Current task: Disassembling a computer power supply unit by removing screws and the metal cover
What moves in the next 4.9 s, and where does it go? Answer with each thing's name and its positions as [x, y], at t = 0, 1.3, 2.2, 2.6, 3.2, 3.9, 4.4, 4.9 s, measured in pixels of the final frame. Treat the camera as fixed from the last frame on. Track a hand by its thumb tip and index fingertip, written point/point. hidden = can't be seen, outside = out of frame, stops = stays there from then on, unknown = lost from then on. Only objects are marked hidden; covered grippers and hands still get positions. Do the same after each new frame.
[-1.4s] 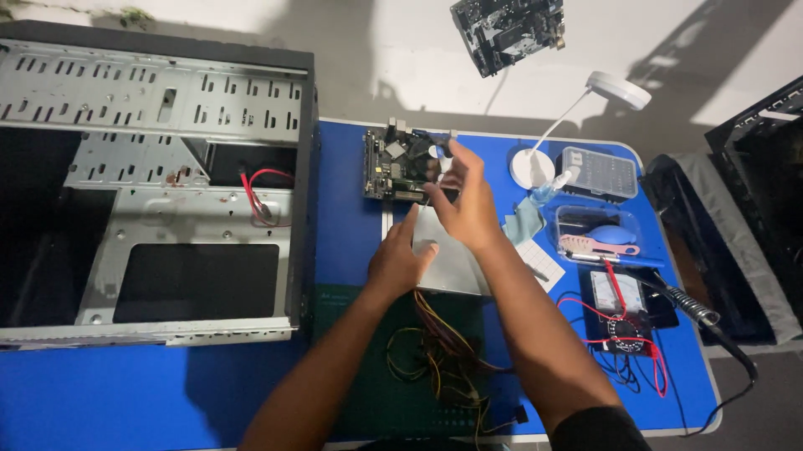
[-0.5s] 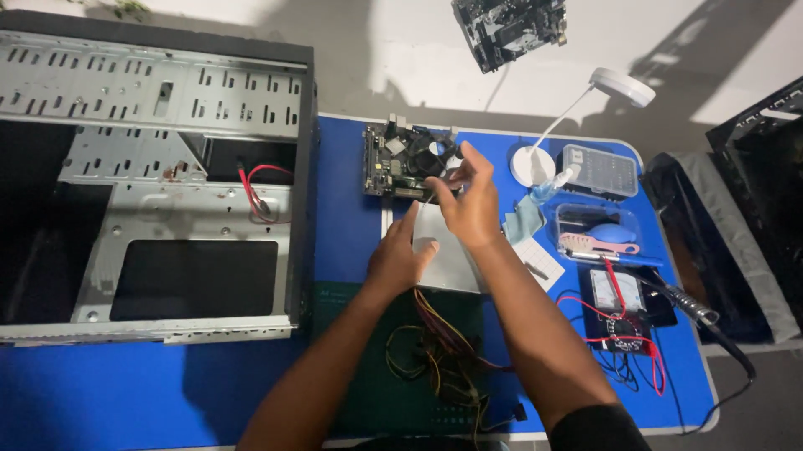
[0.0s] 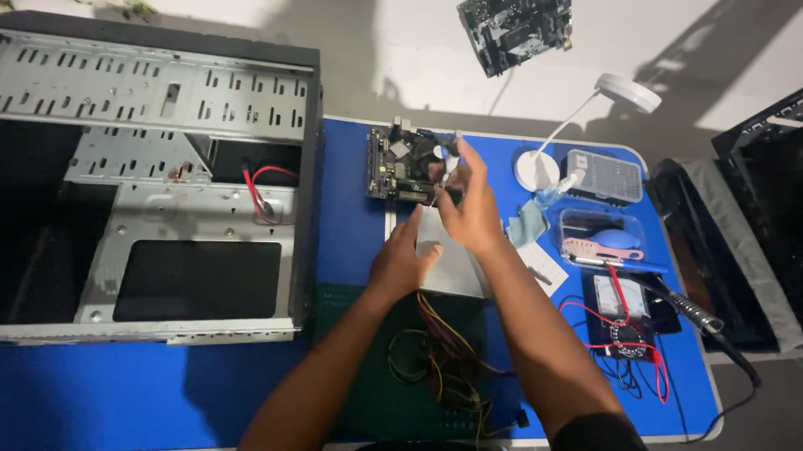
black and silver precision screwdriver: [448, 172] [449, 173] [453, 174] [452, 165] [450, 171] [454, 176] [550, 204] [580, 245]
left hand: [439, 249]/[419, 207] [439, 248]/[419, 206] [439, 248]/[418, 205] [439, 246]/[419, 204] [440, 248]/[419, 206] [441, 248]/[421, 205] [489, 272]/[492, 243] [534, 272]/[528, 278]
right hand: [440, 190]/[465, 140] [447, 186]/[468, 144] [438, 186]/[476, 149] [436, 183]/[467, 138] [443, 183]/[472, 146] [446, 188]/[477, 151] [537, 215]/[589, 186] [565, 255]/[607, 227]

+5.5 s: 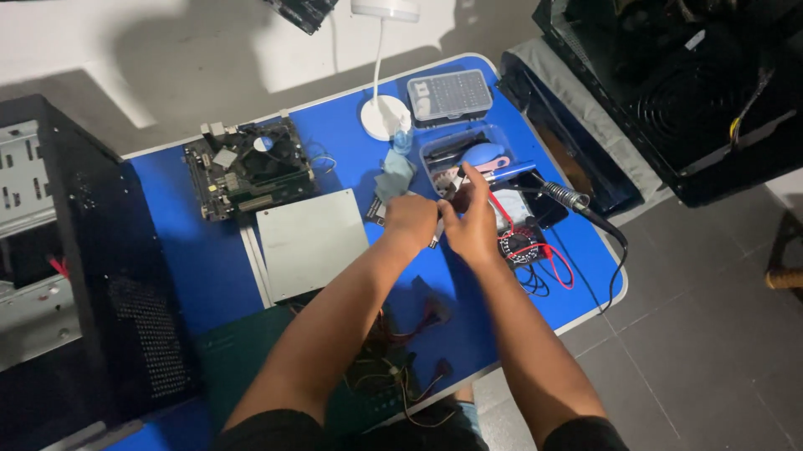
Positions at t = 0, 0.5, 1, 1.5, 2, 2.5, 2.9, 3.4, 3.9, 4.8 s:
black and silver precision screwdriver: [452, 197] [447, 193] [453, 189] [465, 186] [474, 180] [467, 176] [418, 199] [381, 225] [371, 230] [360, 243]
left hand: [419, 218]/[423, 225] [415, 220]/[415, 225] [424, 227]/[427, 227] [430, 222]/[428, 223] [435, 218]/[434, 218] [425, 225]/[424, 221] [388, 245]/[389, 247] [362, 268]/[366, 272] [372, 293]/[365, 242] [367, 280]/[368, 249]
right hand: [444, 204]/[468, 165] [441, 205]/[466, 165] [449, 198]/[482, 159] [459, 192]/[495, 157] [467, 185]/[511, 147] [456, 184]/[500, 141] [414, 205]/[453, 155] [374, 234]/[400, 181] [374, 242]/[384, 193] [360, 258]/[360, 216]

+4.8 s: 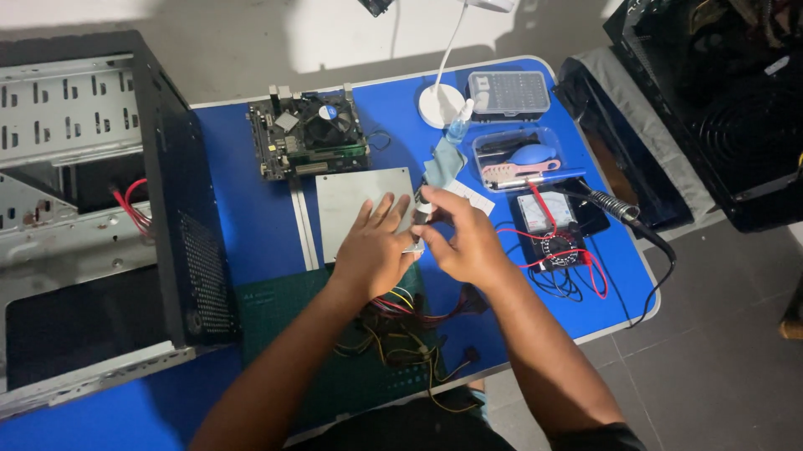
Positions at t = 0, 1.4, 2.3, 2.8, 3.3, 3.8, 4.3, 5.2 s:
left hand: [414, 255]/[418, 227] [414, 255]/[419, 227] [414, 257]/[419, 227] [413, 256]/[423, 218] [416, 255]/[425, 220] [416, 257]/[425, 223] [420, 255]/[426, 223] [420, 250]/[412, 243]
right hand: [419, 230]/[429, 188] [425, 227]/[435, 188] [417, 235]/[434, 189] [420, 228]/[437, 191] [424, 237]/[452, 199] [433, 234]/[449, 200] [425, 236]/[451, 199] [425, 231]/[451, 189]

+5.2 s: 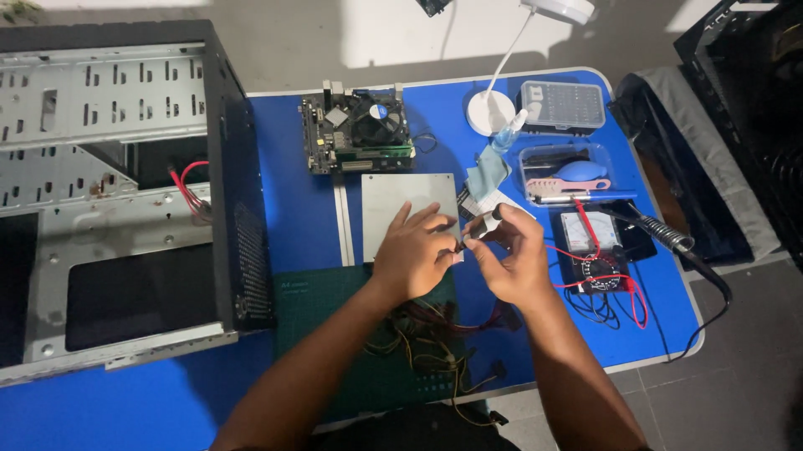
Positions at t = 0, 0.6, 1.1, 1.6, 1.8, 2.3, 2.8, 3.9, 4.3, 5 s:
black and silver precision screwdriver: [482, 227] [511, 208] [471, 227] [466, 224] [466, 222] [466, 223] [486, 232] [436, 208] [437, 206] [439, 202]
left hand: [460, 259]/[451, 251] [449, 246]/[446, 244] [450, 241]/[450, 242] [442, 239]/[441, 239] [445, 242]/[443, 243] [447, 247]/[446, 249] [447, 239]/[449, 234] [366, 249]/[365, 243] [375, 256]/[374, 253] [379, 261]/[377, 256]
right hand: [469, 242]/[503, 204] [493, 218]/[554, 174] [470, 237]/[461, 210] [454, 270]/[460, 246] [450, 270]/[456, 247] [447, 271]/[459, 250] [479, 248]/[477, 239] [434, 218]/[459, 164] [431, 217]/[461, 165] [431, 214]/[468, 166]

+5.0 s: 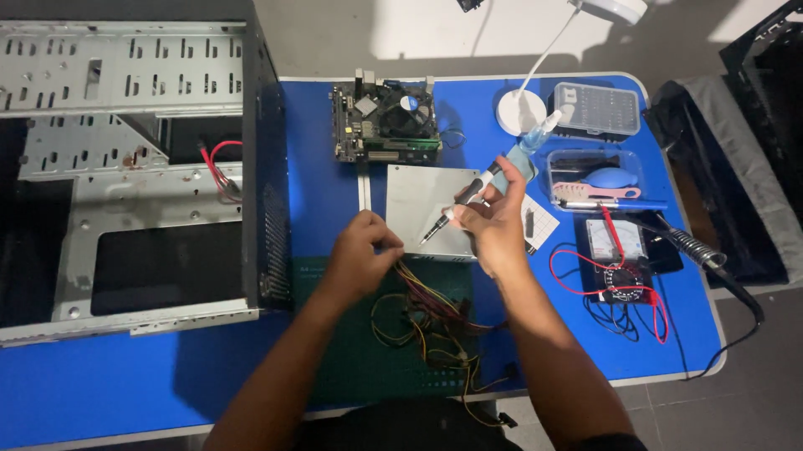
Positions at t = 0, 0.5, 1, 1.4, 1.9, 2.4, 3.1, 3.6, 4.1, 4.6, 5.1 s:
black and silver precision screwdriver: [465, 198] [463, 200] [471, 197] [504, 188] [499, 196] [510, 205] [496, 218] [496, 224] [499, 230] stops
left hand: [401, 253]/[399, 247] [400, 252]/[400, 242] [386, 244]/[387, 233] [370, 199]/[374, 199] [372, 197]/[375, 201] [384, 190]/[384, 201] [432, 213]/[433, 203] [436, 209]/[434, 202] [437, 209]/[438, 205] [463, 233]/[462, 223] [468, 246]/[476, 246]
right hand: [456, 210]/[498, 163] [450, 214]/[504, 170] [455, 210]/[507, 164] [506, 186]/[547, 171] [501, 193]/[518, 181] [515, 198]/[544, 176] [483, 252]/[485, 201] [477, 258]/[481, 204] [477, 262]/[485, 209] [478, 262]/[491, 207] [478, 259]/[491, 211]

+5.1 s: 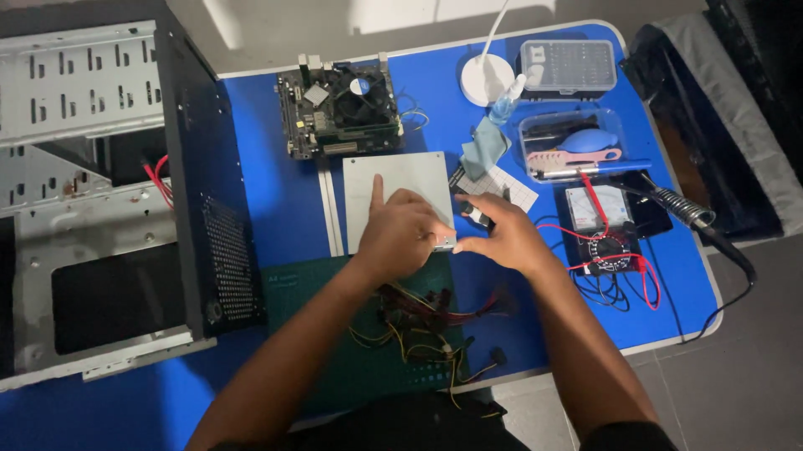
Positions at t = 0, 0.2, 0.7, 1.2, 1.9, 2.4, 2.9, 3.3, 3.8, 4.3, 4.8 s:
black and silver precision screwdriver: [474, 214] [475, 214] [513, 202] [489, 208] [508, 220] [487, 212] [480, 231] [467, 241] [462, 246] [467, 243] [475, 233]
left hand: [438, 237]/[446, 235] [441, 237]/[448, 237] [437, 233]/[445, 233] [436, 231]/[445, 231] [437, 235]/[442, 237] [443, 232]/[443, 234] [447, 220]/[445, 224] [446, 235]/[444, 232] stops
right hand: [451, 248]/[459, 195] [454, 249]/[458, 199] [540, 184]/[526, 203] [475, 199]/[483, 217] [515, 200]/[514, 224] [453, 214]/[457, 203] [450, 226]/[456, 223] [457, 238]/[455, 232] [463, 245]/[453, 242] [461, 246]/[455, 237] [456, 242]/[451, 236]

